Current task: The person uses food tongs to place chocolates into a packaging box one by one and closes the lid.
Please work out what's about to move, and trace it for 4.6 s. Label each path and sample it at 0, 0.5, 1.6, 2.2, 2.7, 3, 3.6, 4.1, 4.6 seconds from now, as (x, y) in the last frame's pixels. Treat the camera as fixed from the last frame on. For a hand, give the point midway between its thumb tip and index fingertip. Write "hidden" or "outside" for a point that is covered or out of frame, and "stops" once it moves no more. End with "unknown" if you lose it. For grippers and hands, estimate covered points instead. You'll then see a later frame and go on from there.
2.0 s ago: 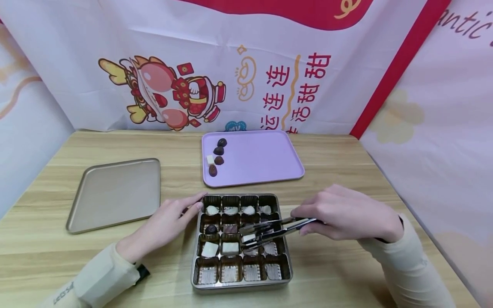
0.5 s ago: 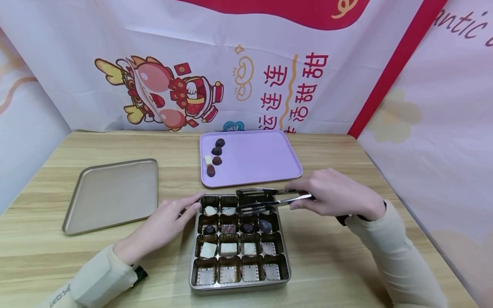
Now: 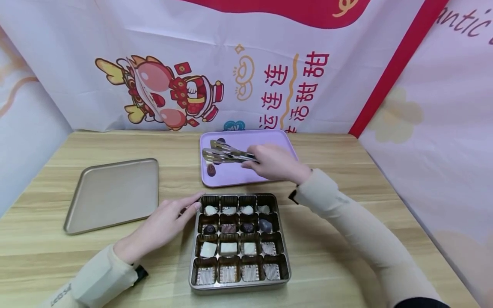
metal food tongs: (243, 157) (227, 159) (225, 155) (235, 154) (242, 156) (246, 156) (268, 156) (289, 171) (307, 200)
square white chocolate: (208, 159) (208, 159) (211, 156) (217, 154) (218, 152) (220, 152) (237, 148) (244, 164) (256, 207)
right hand: (244, 165) (228, 169) (228, 162) (235, 162) (240, 162) (246, 163) (270, 167) (290, 179) (308, 207)

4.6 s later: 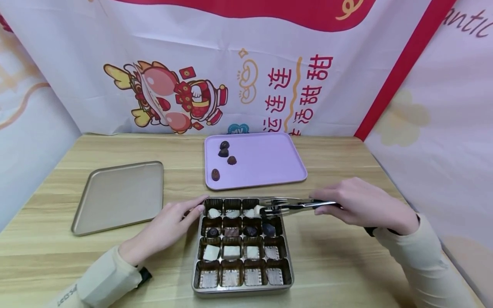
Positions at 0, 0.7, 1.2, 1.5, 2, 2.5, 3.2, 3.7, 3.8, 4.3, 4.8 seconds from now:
metal food tongs: (310, 204) (320, 230) (322, 229) (312, 202) (260, 155) (255, 159) (260, 158) (261, 165) (264, 170) (267, 219) (255, 248)
square white chocolate: (259, 210) (271, 242) (272, 251) stops
round fluted brown chocolate: (232, 160) (232, 160) (232, 160) (232, 160) (232, 160) (231, 159) (234, 156) (230, 163) (229, 166) (218, 222) (206, 261)
right hand: (311, 210) (327, 236) (324, 237) (308, 208) (260, 163) (255, 166) (259, 166) (261, 173) (263, 177) (267, 220) (255, 249)

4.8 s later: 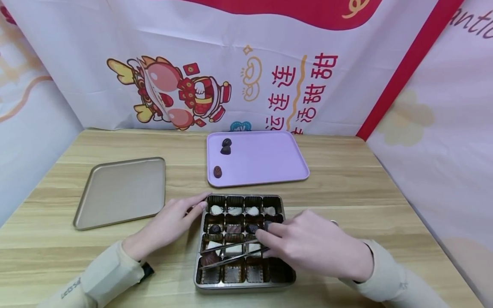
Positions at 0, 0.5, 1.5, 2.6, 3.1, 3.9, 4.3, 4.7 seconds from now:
metal food tongs: (258, 246) (253, 253) (268, 179) (247, 148) (255, 147) (271, 158) (280, 179) (279, 216)
round fluted brown chocolate: (210, 258) (208, 268) (209, 273) stops
dark teardrop chocolate: (226, 151) (226, 151) (226, 151) (226, 151) (231, 149) (241, 157) (240, 180) (234, 222)
right hand: (258, 247) (256, 251) (263, 185) (244, 153) (255, 155) (272, 167) (280, 185) (280, 220)

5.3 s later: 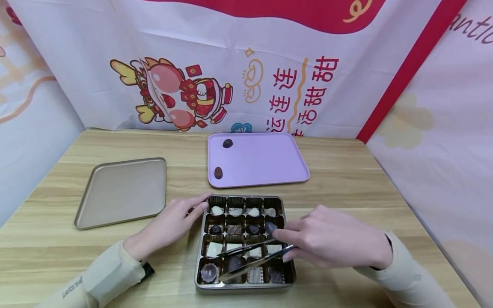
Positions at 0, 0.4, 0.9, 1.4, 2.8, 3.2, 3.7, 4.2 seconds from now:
metal food tongs: (276, 248) (278, 245) (277, 187) (257, 140) (253, 145) (270, 154) (285, 167) (291, 183)
dark teardrop chocolate: (235, 264) (233, 275) stops
dark rounded chocolate: (227, 143) (227, 143) (227, 143) (227, 143) (230, 145) (241, 154) (250, 167) (253, 184)
right hand: (275, 248) (274, 244) (272, 191) (256, 145) (253, 151) (270, 161) (283, 174) (292, 191)

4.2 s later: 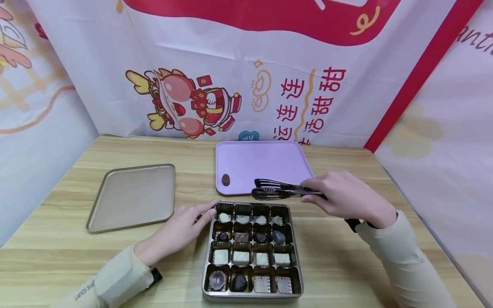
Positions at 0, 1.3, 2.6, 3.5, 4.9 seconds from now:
metal food tongs: (299, 190) (312, 248) (306, 215) (264, 170) (257, 178)
dark rounded chocolate: (261, 191) (263, 266) (260, 284) stops
right hand: (300, 198) (312, 255) (300, 219) (264, 177) (254, 185)

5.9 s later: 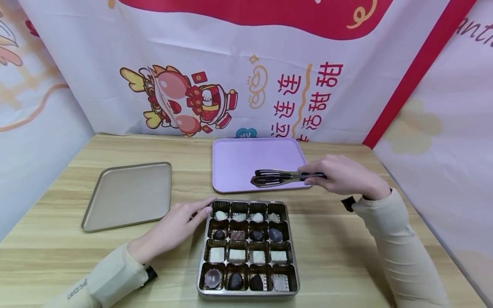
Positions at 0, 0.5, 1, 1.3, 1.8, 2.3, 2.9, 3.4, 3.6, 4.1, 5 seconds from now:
metal food tongs: (299, 176) (317, 204) (328, 239) (327, 238) (326, 216) (319, 174) (313, 165) (314, 165) (315, 165) (317, 167) (320, 171)
oval reddish-brown chocolate: (258, 180) (270, 216) (281, 265) (282, 265) (280, 282) stops
right hand: (297, 180) (317, 208) (328, 243) (324, 243) (315, 220) (310, 178) (310, 169) (311, 169) (310, 167) (312, 169) (293, 176)

